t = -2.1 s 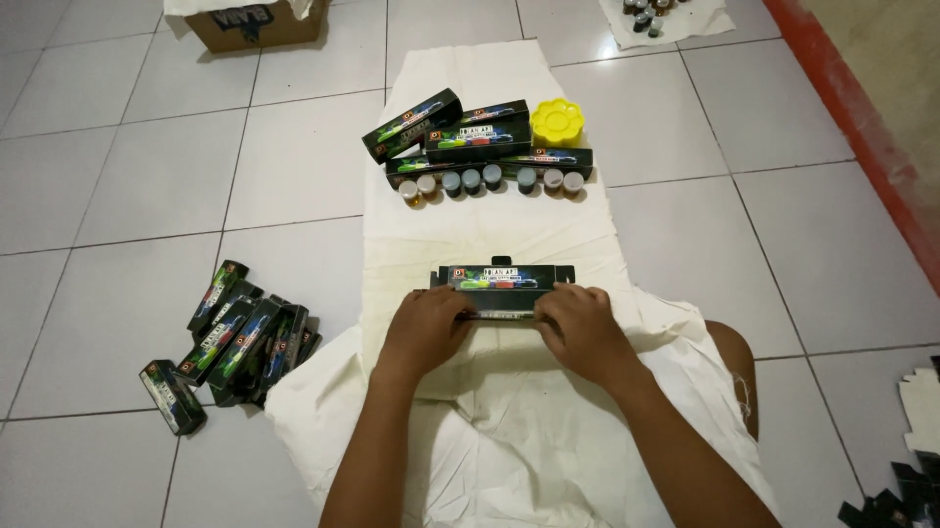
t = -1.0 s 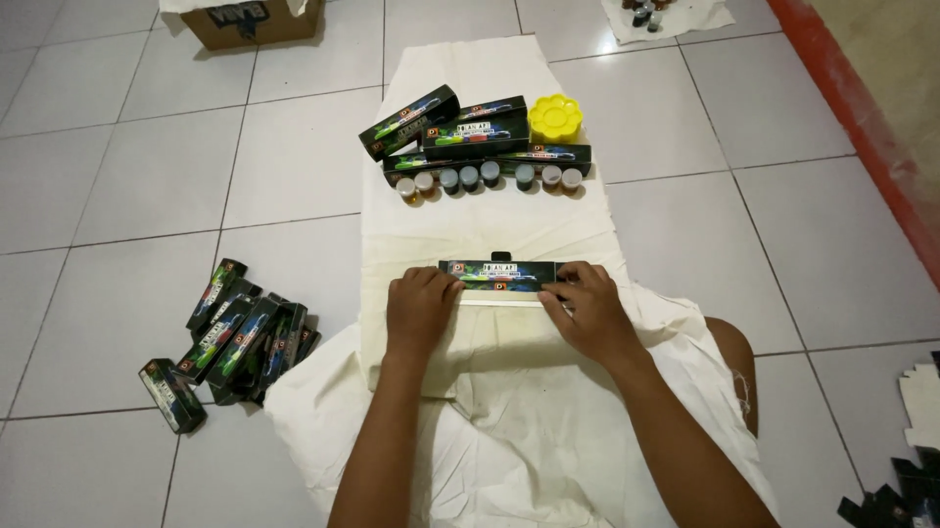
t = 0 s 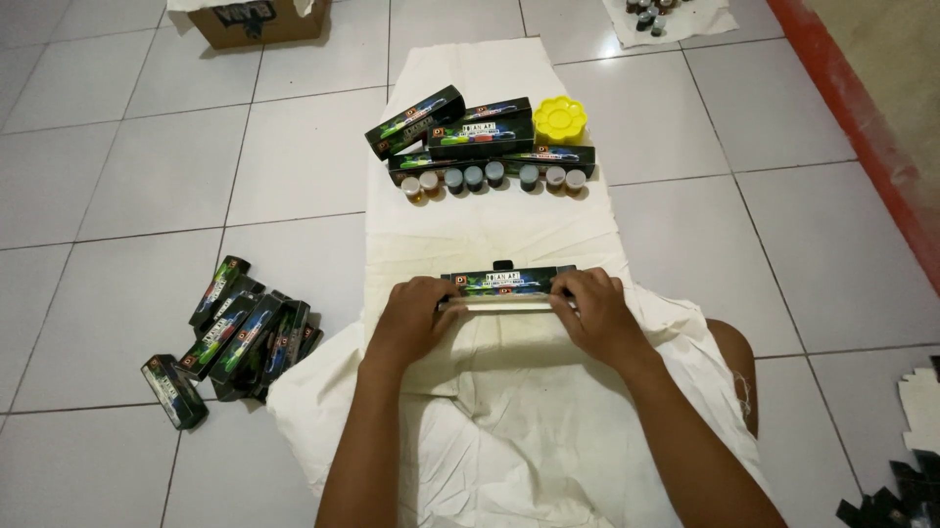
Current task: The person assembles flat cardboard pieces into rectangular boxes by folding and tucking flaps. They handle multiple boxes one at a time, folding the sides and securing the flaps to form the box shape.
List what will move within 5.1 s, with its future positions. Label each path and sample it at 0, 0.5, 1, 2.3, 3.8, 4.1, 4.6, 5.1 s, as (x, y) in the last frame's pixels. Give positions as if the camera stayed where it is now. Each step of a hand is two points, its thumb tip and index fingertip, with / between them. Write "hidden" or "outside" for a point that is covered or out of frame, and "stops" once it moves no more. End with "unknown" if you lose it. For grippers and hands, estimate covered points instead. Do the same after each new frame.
left hand: (464, 308)/(460, 294) (458, 284)/(450, 256) (471, 295)/(469, 282) (466, 290)/(463, 272) (451, 286)/(461, 267) (450, 287)/(457, 258) (454, 287)/(466, 278) (450, 286)/(457, 262)
right hand: (549, 297)/(552, 294) (548, 267)/(548, 259) (489, 296)/(485, 272) (545, 298)/(543, 262) (551, 286)/(551, 257) (546, 290)/(549, 250) (543, 278)/(539, 267) (547, 270)/(538, 256)

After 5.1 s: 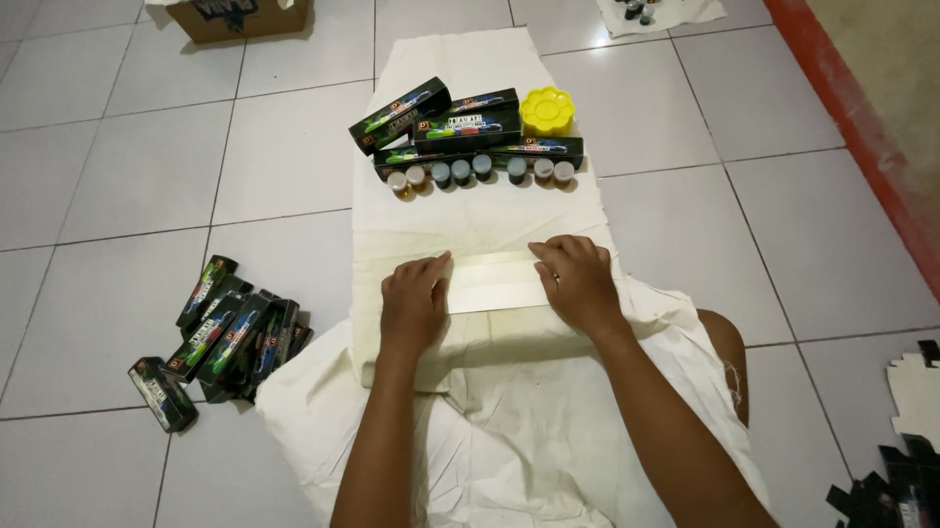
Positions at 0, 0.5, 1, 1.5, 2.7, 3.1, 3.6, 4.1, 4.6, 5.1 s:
left hand: (443, 282)/(449, 258) (444, 282)/(449, 258) (444, 280)/(449, 270) (452, 280)/(450, 277) (444, 280)/(446, 269) (443, 285)/(446, 274) (458, 308)/(457, 295) (461, 306)/(458, 295) (465, 307)/(462, 305) (467, 306)/(462, 305)
right hand: (540, 264)/(530, 251) (539, 259)/(536, 251) (539, 267)/(534, 265) (484, 292)/(475, 273) (537, 275)/(535, 264) (538, 281)/(540, 270) (537, 303)/(543, 296) (537, 299)/(539, 292) (524, 292)/(528, 294) (516, 297)/(518, 296)

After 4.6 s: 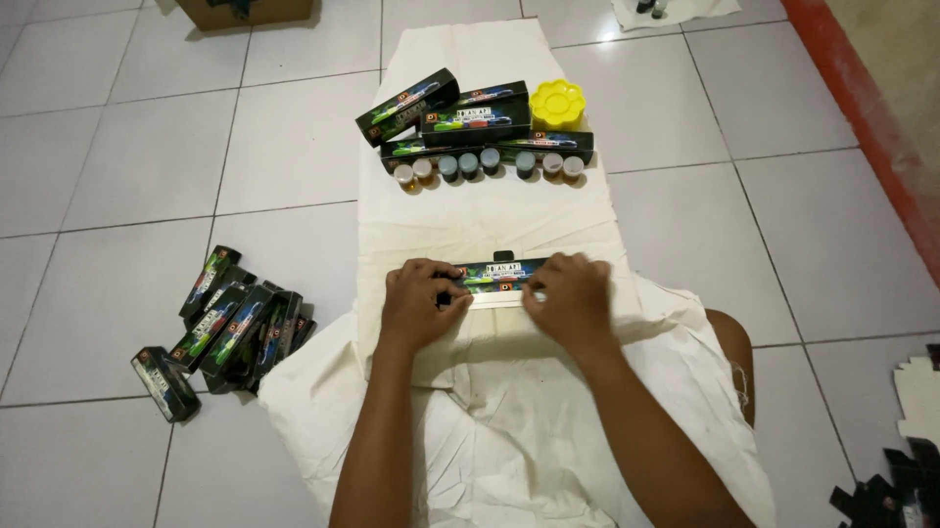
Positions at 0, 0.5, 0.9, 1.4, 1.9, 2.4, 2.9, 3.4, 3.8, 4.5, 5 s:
left hand: (469, 301)/(466, 299) (471, 300)/(467, 299) (470, 300)/(472, 281) (466, 299)/(473, 291) (482, 317)/(473, 310) (485, 316)/(475, 311) (484, 325)/(477, 306) (469, 292)/(465, 279) stops
right hand: (529, 287)/(533, 289) (520, 292)/(523, 291) (554, 289)/(559, 276) (554, 295)/(562, 285) (547, 314)/(559, 304) (497, 315)/(492, 293) (561, 319)/(558, 288) (568, 286)/(567, 274) (564, 283)/(549, 267) (555, 300)/(544, 276) (548, 284)/(540, 268)

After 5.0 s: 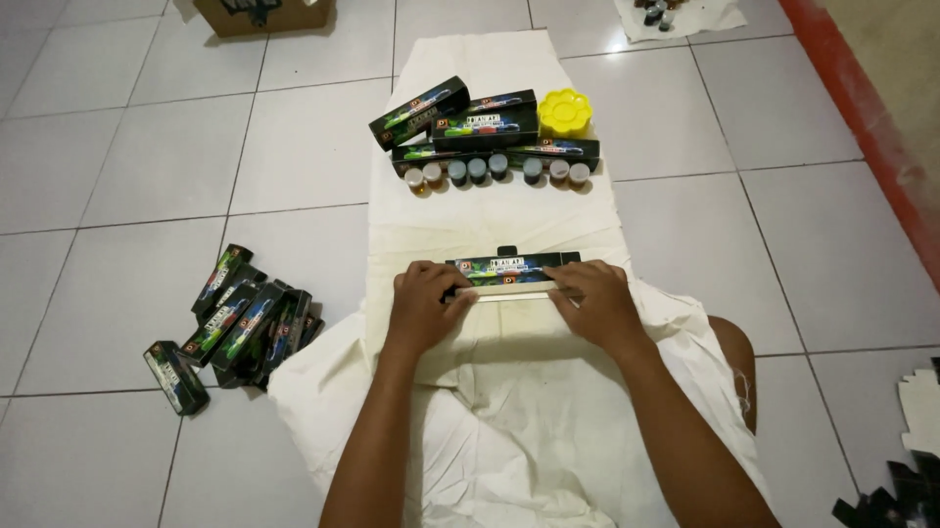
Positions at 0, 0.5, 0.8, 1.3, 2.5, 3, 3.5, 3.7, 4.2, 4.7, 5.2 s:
left hand: (473, 298)/(468, 287) (462, 267)/(463, 260) (459, 271)/(466, 266) (467, 285)/(468, 269) (468, 313)/(463, 308) (475, 309)/(466, 307) (474, 301)/(464, 293) (468, 299)/(461, 291) (468, 308)/(462, 309) (490, 289)/(477, 291) (492, 278)/(486, 266)
right hand: (552, 293)/(544, 277) (548, 260)/(541, 255) (552, 266)/(544, 261) (467, 294)/(474, 267) (541, 308)/(542, 306) (532, 310)/(539, 304) (502, 313)/(491, 300) (476, 333)/(476, 312) (542, 304)/(544, 291) (528, 263)/(531, 243) (537, 271)/(543, 228)

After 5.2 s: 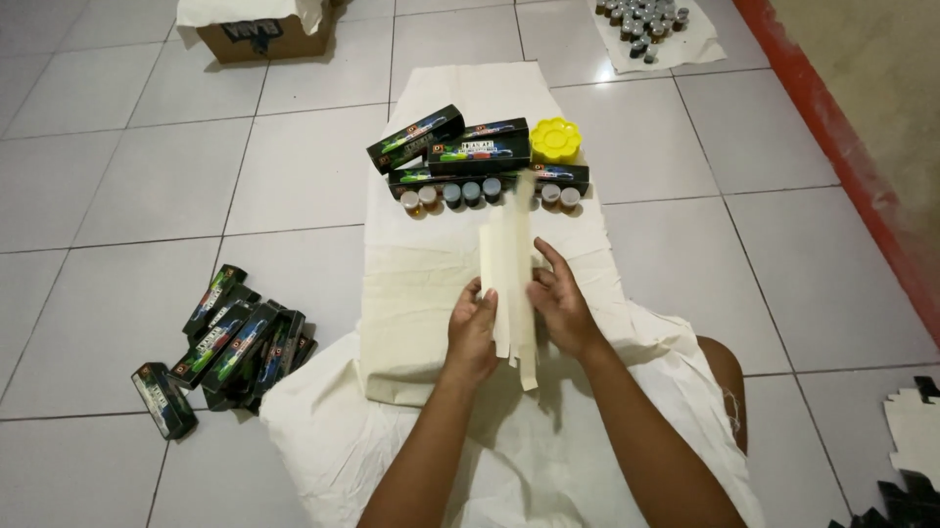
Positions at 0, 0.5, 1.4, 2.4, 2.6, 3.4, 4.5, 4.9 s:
left hand: (489, 292)/(483, 281) (472, 318)/(465, 274) (486, 307)/(493, 283) (496, 310)/(497, 287) (492, 310)/(495, 285) (502, 315)/(502, 306) (484, 296)/(479, 292) (485, 305)/(496, 284)
right hand: (534, 286)/(539, 244) (524, 310)/(540, 262) (511, 309)/(506, 305) (514, 303)/(533, 304) (522, 331)/(536, 319) (511, 349)/(529, 292) (499, 350)/(500, 316) (514, 331)/(511, 317)

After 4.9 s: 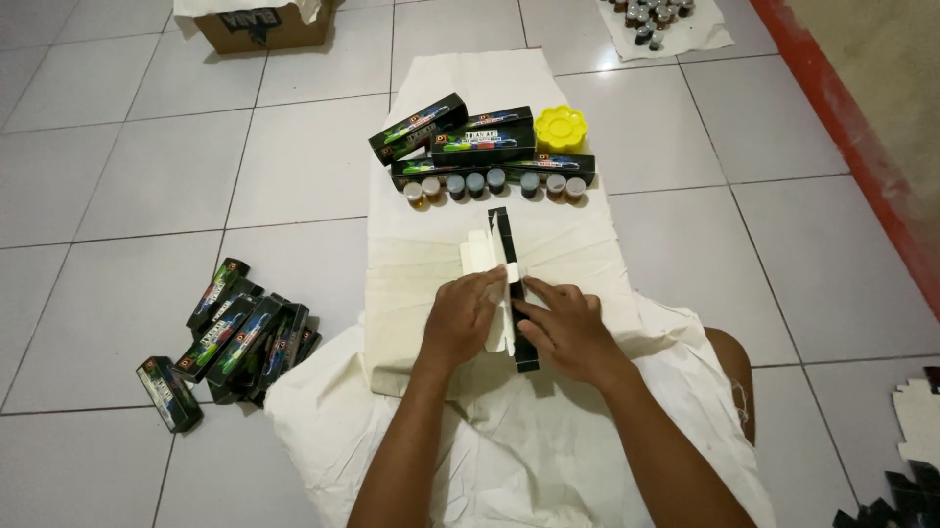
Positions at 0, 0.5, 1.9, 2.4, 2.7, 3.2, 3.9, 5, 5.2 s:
left hand: (491, 295)/(502, 274) (512, 308)/(512, 284) (488, 288)/(489, 246) (492, 308)/(496, 267) (497, 302)/(500, 280) (496, 303)/(498, 281) (472, 296)/(480, 263) (508, 291)/(492, 268) (514, 302)/(496, 267)
right hand: (520, 321)/(517, 307) (534, 298)/(535, 293) (522, 302)/(523, 254) (516, 315)/(506, 287) (518, 288)/(513, 277) (512, 258)/(513, 252) (508, 288)/(507, 270) (507, 319)/(511, 304) (516, 293)/(523, 304)

